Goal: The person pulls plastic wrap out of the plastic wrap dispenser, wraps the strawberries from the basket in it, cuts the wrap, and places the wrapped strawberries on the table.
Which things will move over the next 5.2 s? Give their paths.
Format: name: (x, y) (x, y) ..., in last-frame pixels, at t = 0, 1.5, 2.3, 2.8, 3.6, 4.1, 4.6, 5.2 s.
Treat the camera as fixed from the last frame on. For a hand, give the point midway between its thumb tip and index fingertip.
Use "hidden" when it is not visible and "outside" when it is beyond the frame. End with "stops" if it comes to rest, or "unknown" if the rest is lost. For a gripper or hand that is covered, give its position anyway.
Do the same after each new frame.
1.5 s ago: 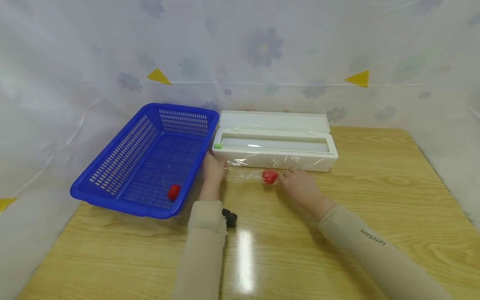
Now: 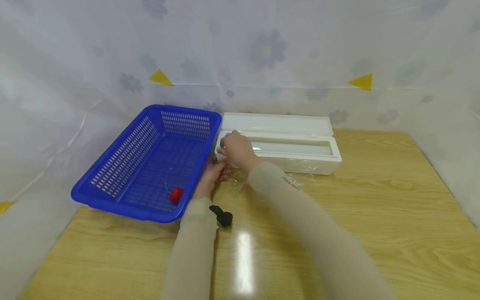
green slide cutter: (219, 149) (232, 150) (242, 150) (253, 151) (273, 152) (279, 152) (297, 153) (306, 154)
right hand: (222, 149) (237, 148) (248, 150) (260, 152) (277, 153) (284, 153) (303, 155) (312, 156)

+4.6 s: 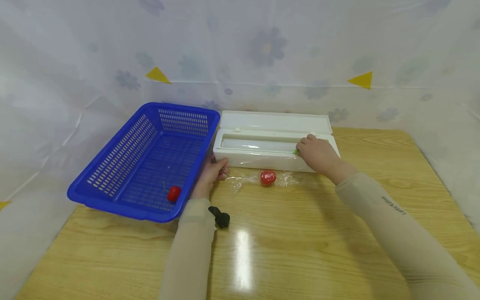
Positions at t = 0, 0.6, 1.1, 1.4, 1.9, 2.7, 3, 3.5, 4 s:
green slide cutter: (295, 152) (305, 152) (314, 152) (320, 153) (326, 154) (327, 154) (331, 155) (332, 154) (335, 154)
right hand: (301, 154) (311, 155) (319, 156) (324, 156) (331, 158) (338, 158) (342, 158) (333, 154) (301, 159)

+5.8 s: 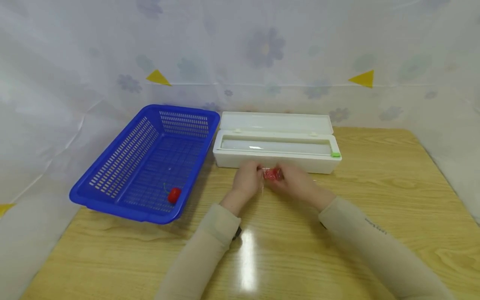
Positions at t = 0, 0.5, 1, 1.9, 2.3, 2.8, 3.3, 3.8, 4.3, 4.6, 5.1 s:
red strawberry: (271, 174) (274, 163) (268, 154) (275, 159) (275, 159) (274, 165) (276, 164) (278, 164) (354, 151) (367, 159) (356, 165)
clear plastic wrap sheet: (269, 174) (271, 164) (268, 158) (274, 162) (274, 162) (274, 164) (277, 163) (278, 162) (354, 150) (367, 157) (356, 165)
left hand: (265, 170) (269, 157) (267, 145) (273, 150) (273, 152) (276, 155) (277, 155) (280, 154) (250, 148) stops
right hand: (275, 179) (277, 165) (277, 165) (282, 159) (280, 164) (279, 159) (280, 159) (284, 158) (356, 147) (367, 155) (363, 148)

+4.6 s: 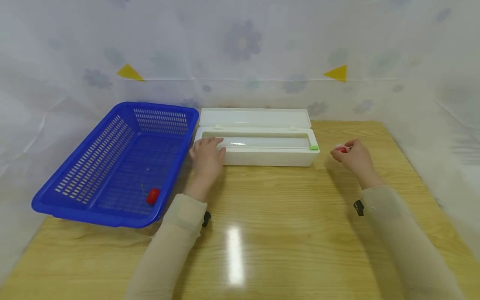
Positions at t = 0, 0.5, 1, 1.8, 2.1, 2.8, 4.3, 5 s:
red strawberry: (342, 151) (331, 158) stops
clear plastic wrap sheet: (342, 149) (333, 157) hidden hidden hidden hidden hidden hidden
clear plastic wrap sheet: hidden hidden (264, 145) (265, 142) (266, 141) (262, 138) (259, 136) hidden
left hand: (226, 143) (229, 144) (230, 143) (228, 135) (230, 134) (218, 129) (208, 124) unknown
right hand: (342, 147) (339, 140) (310, 147) (309, 141) (307, 138) (309, 131) (315, 121) unknown

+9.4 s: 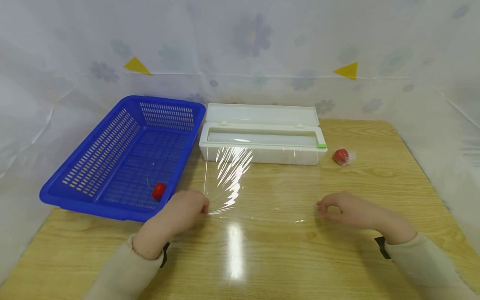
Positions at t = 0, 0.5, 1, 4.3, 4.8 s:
red strawberry: (158, 191) (158, 191) (158, 191) hidden (144, 138)

